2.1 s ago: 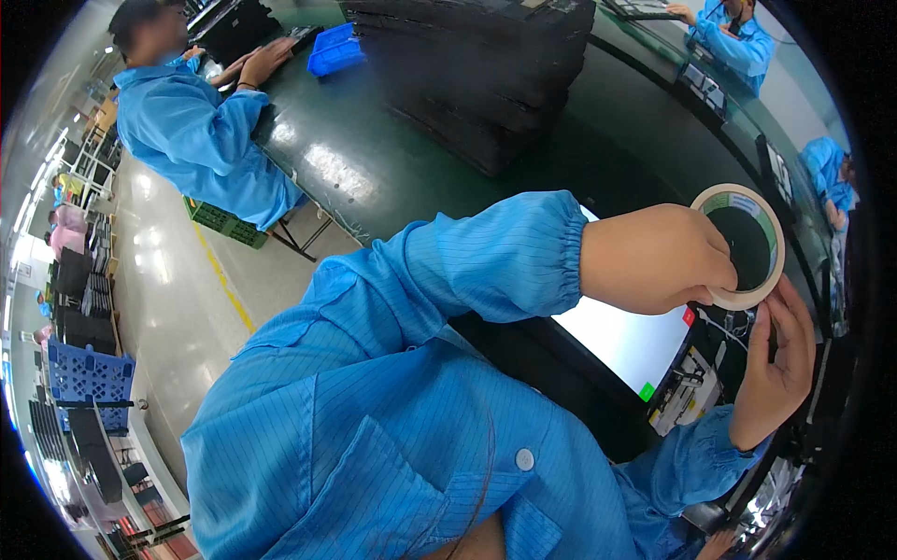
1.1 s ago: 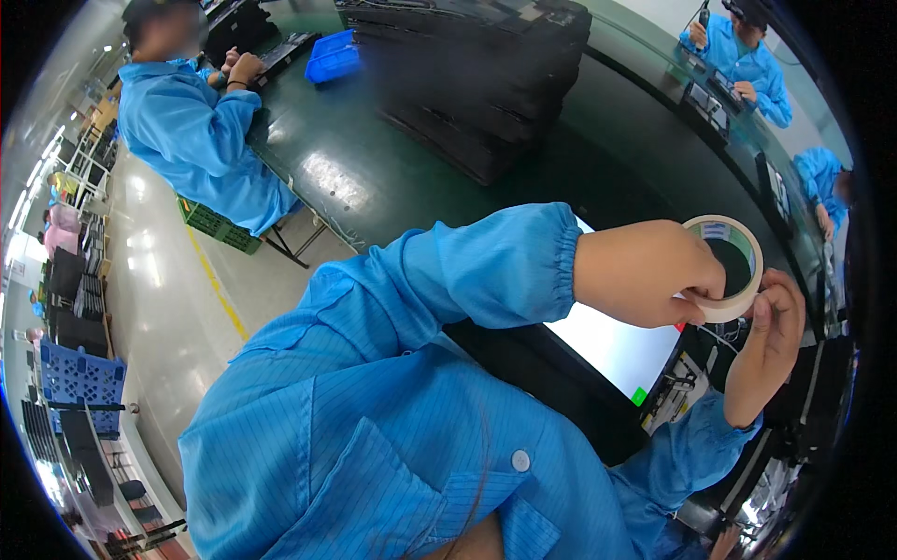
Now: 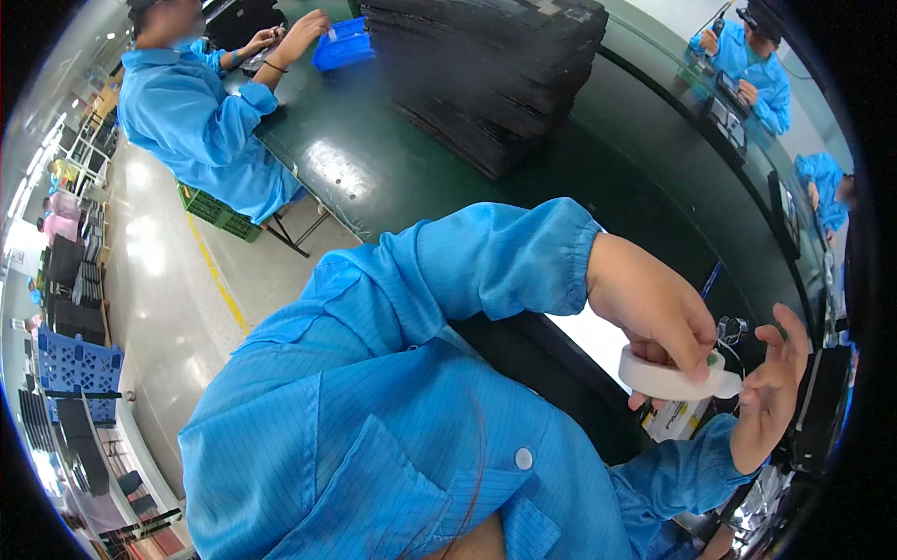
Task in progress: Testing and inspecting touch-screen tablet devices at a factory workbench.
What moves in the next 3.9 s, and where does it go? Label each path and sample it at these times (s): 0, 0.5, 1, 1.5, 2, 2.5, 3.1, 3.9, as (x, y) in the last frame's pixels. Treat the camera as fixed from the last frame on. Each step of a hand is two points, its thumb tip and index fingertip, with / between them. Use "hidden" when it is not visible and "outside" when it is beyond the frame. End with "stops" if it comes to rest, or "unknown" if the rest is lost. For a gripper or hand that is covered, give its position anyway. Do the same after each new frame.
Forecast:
roll of masking tape: (670, 375) (701, 250) (709, 250) (741, 66) hidden hidden hidden hidden
small piece of masking tape: (726, 384) (727, 335) (724, 290) (724, 430) (660, 430) (614, 426) (610, 428) (603, 431)
blue pen: (711, 279) (711, 279) (711, 279) (711, 279) (711, 279) (711, 279) (711, 279) (708, 298)
left hand: (703, 379)/(683, 393) (703, 314)/(720, 294) (704, 255)/(712, 227) (748, 85)/(733, 29) unknown
right hand: (745, 392)/(750, 379) (722, 314)/(741, 291) (722, 305)/(733, 321) (726, 430)/(737, 432) (665, 418)/(680, 410) (619, 435)/(633, 426) (614, 430)/(634, 421) (737, 274)/(739, 260)

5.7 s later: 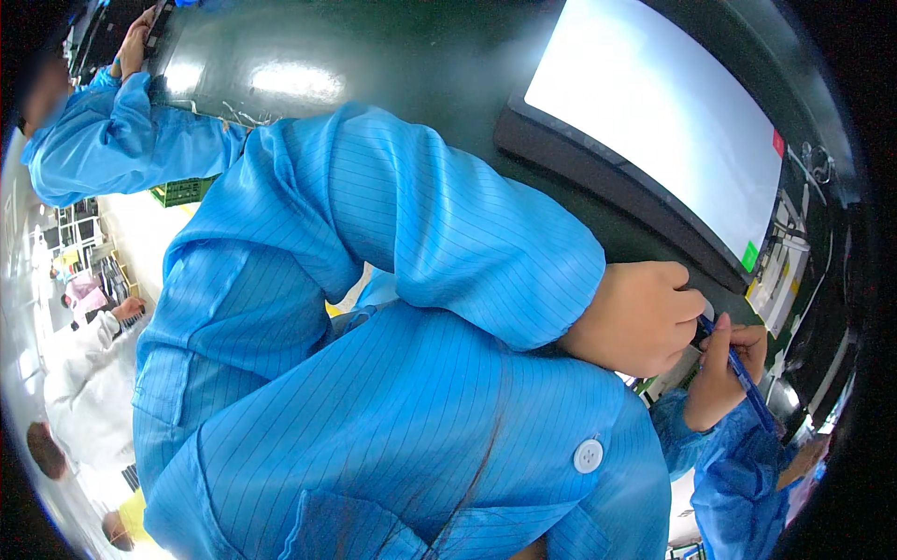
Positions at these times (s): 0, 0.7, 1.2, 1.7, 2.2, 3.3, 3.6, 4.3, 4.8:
small piece of masking tape: hidden (709, 311) (710, 310) (710, 311) (710, 312) (714, 318) (703, 312) (707, 314) (724, 382)
blue pen: (740, 372) (741, 372) (742, 372) (747, 378) (743, 373) (791, 387) (822, 162) (779, 93) (779, 93)
right hand: (723, 316)/(723, 340) (729, 317)/(728, 343) (728, 319)/(729, 344) (735, 324)/(733, 351) (732, 319)/(731, 346) (797, 344)/(787, 354) (811, 127)/(812, 107) (736, 335)/(756, 320) (730, 380)/(757, 391)

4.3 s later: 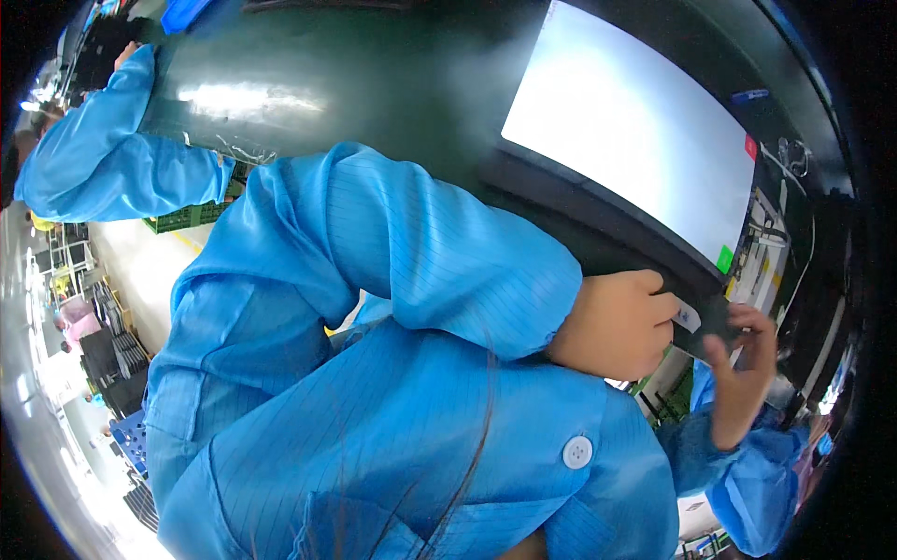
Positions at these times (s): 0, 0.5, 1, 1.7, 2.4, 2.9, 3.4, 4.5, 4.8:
small piece of masking tape: (687, 316) (708, 378) (843, 345) hidden hidden hidden hidden (758, 345) (754, 432)
black foam pad: hidden hidden hidden hidden hidden hidden (785, 370) (687, 21) (764, 26)
left hand: (630, 356)/(636, 344) (614, 342)/(631, 333) (614, 335)/(634, 330) (616, 329)/(635, 327) (620, 333)/(634, 329) (620, 333)/(637, 325) (701, 399)/(756, 361) (675, 162)/(672, 75) (781, 166)/(774, 79)
right hand: (719, 332)/(737, 316) (714, 376)/(742, 384) unknown

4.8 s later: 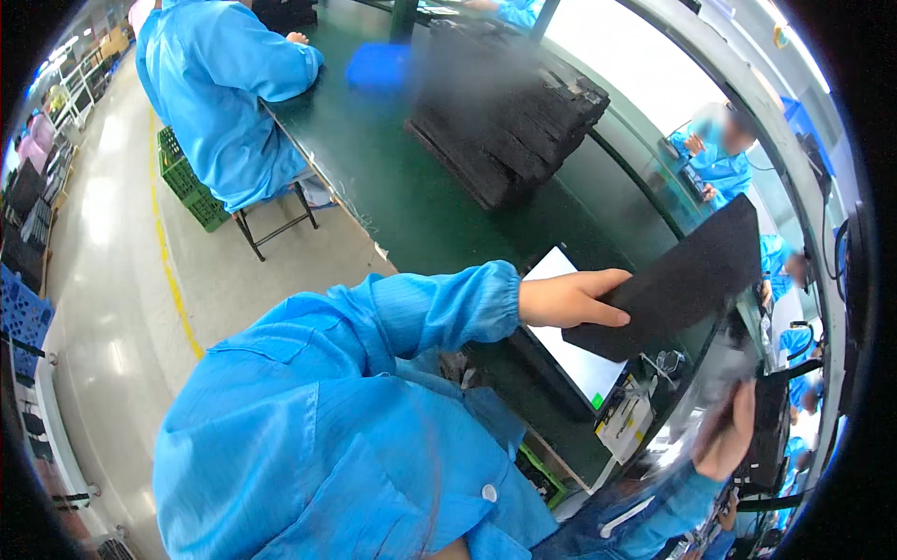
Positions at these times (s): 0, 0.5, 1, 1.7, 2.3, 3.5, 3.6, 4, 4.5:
small piece of masking tape: (626, 515) (634, 406) (616, 391) (623, 169) (689, 122) hidden hidden hidden hidden
tablet with dark screen: (676, 455) (651, 378) (628, 370) (586, 200) (651, 177) outside outside stops
black foam pad: (673, 283) (661, 289) (664, 297) (561, 233) (640, 204) outside outside outside outside
left hand: (627, 325)/(641, 300) (622, 340)/(646, 329) (589, 361)/(612, 311) (517, 141)/(590, 180) (639, 142)/(607, 116) outside (321, 2)/outside outside (488, 7)/(520, 9)
right hand: (749, 400)/(747, 375) (739, 358)/(734, 342) (708, 332)/(706, 330) (678, 352)/(669, 278) (709, 117)/(705, 119) (744, 4)/(747, 6) outside unknown

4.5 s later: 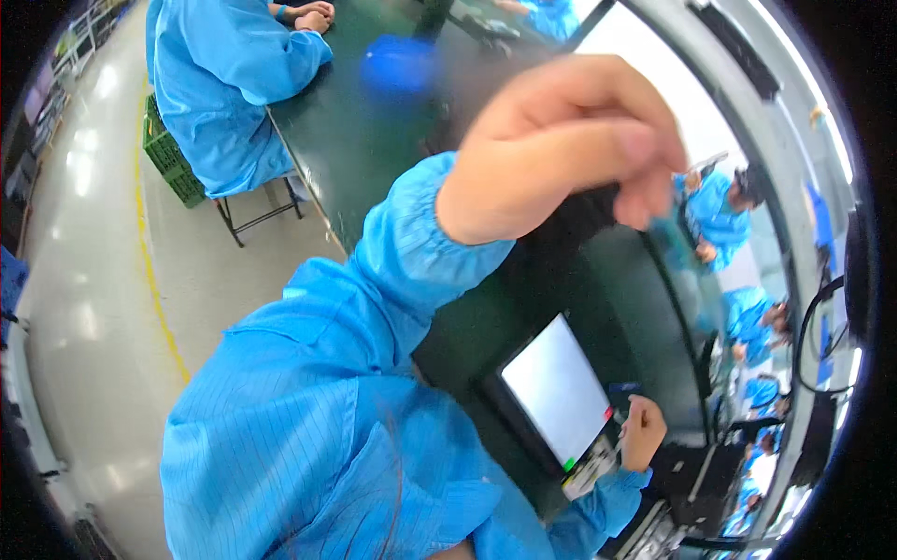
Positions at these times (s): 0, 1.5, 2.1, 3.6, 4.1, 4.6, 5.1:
tablet with lit screen: (556, 392) (556, 392) (556, 392) (576, 396) (588, 417) stops
clear plastic screen film: hidden hidden hidden hidden hidden (578, 454) (561, 438)
left hand: (642, 139)/(673, 154) (565, 303)/(559, 302) (578, 320)/(579, 319) (590, 302)/(585, 327) (607, 331)/(594, 346) (596, 361)/(600, 338) (604, 349)/(602, 345)
right hand: (636, 404)/(631, 402) (605, 437)/(599, 428) (618, 433)/(621, 431) (648, 402)/(648, 405) unknown

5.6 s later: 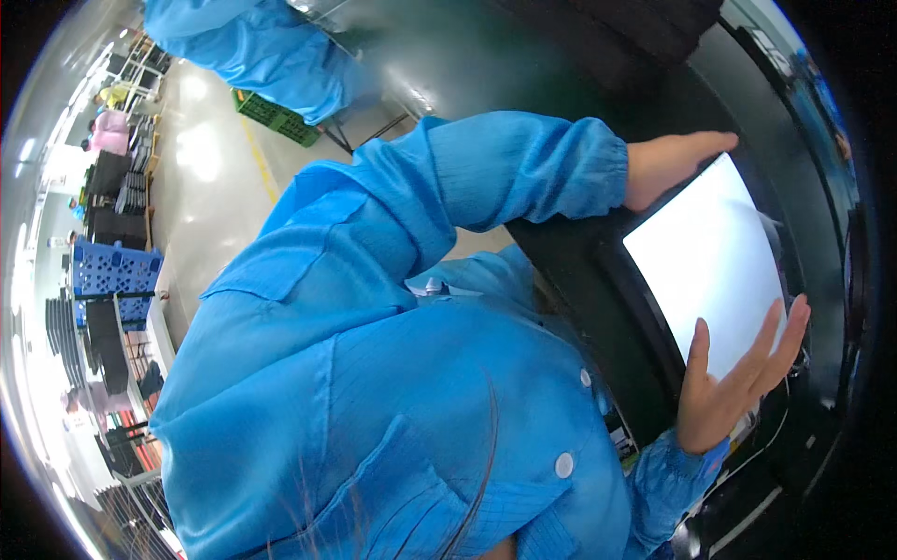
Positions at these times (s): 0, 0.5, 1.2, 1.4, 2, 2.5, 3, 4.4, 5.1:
tablet with lit screen: (708, 266) (705, 271) (703, 269) (701, 251) (699, 250) (700, 245) (699, 243) (687, 248) (688, 246)
clear plastic screen film: (718, 277) (708, 274) (703, 268) (702, 250) (700, 250) (700, 245) (699, 243) (688, 248) (689, 246)
white charging cable: (782, 420) (782, 420) (782, 420) (782, 420) (769, 372) (786, 400) stops
left hand: (734, 159)/(727, 173) (714, 119)/(717, 172) (707, 111)/(715, 163) (702, 104)/(714, 148) (700, 105)/(711, 152) (704, 108)/(713, 148) (700, 106)/(710, 147) (672, 80)/(690, 131) (669, 83)/(684, 128)
right hand: (710, 322)/(759, 287) (744, 356)/(769, 316) (684, 401)/(777, 360) (687, 388)/(775, 354) (763, 388)/(764, 382) (715, 375)/(725, 346) (721, 362)/(725, 336) (748, 369)/(748, 357) (746, 363)/(750, 356)

